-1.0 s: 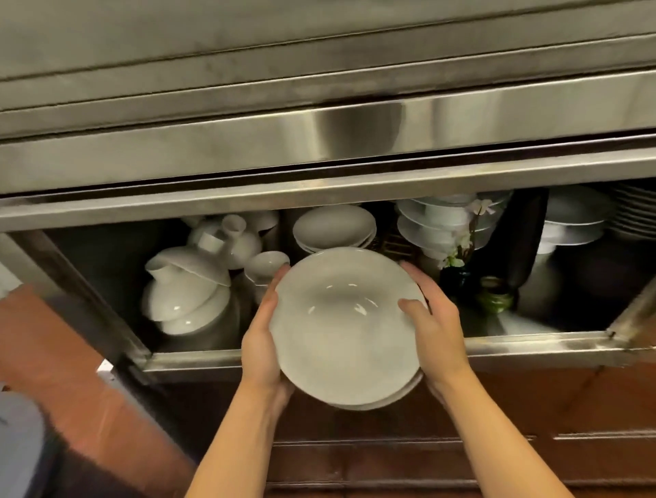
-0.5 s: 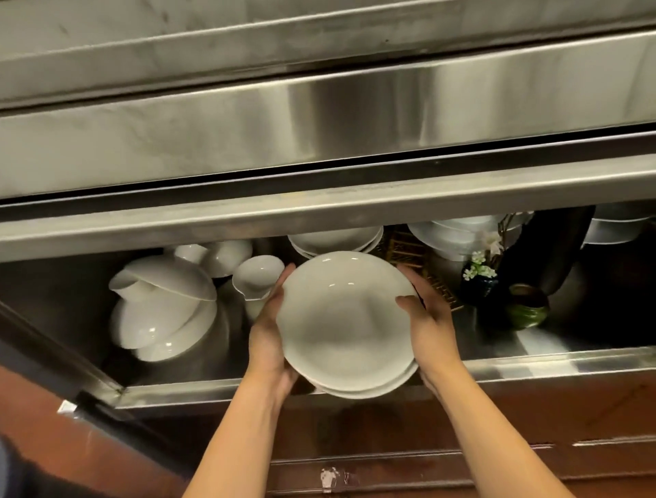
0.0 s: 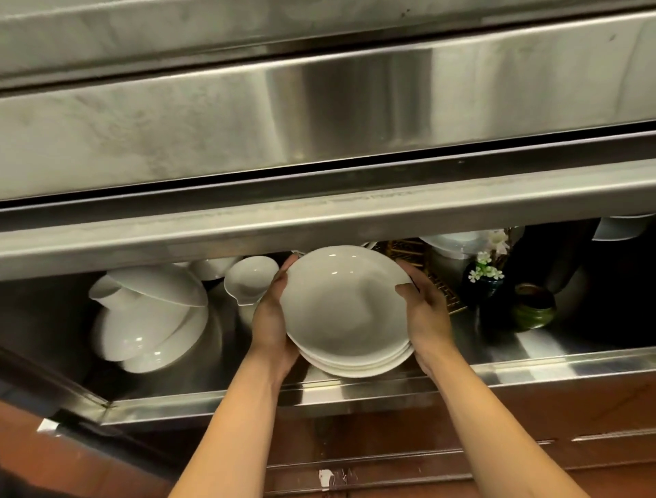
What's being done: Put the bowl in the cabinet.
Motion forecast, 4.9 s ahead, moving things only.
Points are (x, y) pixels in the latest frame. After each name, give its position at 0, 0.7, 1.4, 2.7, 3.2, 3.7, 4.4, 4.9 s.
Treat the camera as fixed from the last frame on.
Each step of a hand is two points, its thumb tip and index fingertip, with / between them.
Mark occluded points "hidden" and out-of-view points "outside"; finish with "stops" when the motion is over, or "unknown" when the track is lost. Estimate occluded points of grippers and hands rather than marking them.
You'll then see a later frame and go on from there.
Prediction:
stack of white bowls: (347, 310) (387, 377) hidden hidden hidden hidden hidden hidden
right hand: (396, 286)/(394, 262) (178, 481)/(125, 415) unknown

